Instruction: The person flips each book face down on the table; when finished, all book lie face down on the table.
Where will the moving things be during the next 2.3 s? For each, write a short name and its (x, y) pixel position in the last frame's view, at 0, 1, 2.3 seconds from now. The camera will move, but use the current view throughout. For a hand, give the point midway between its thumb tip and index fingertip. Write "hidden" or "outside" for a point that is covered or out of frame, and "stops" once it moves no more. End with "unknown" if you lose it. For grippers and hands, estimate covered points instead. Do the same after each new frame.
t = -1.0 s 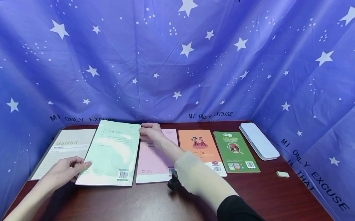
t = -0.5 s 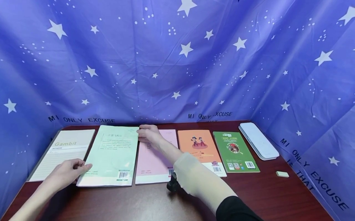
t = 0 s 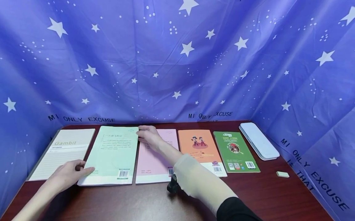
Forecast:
left hand: (91, 168) (92, 168) (81, 146)
right hand: (139, 130) (133, 134) (165, 131)

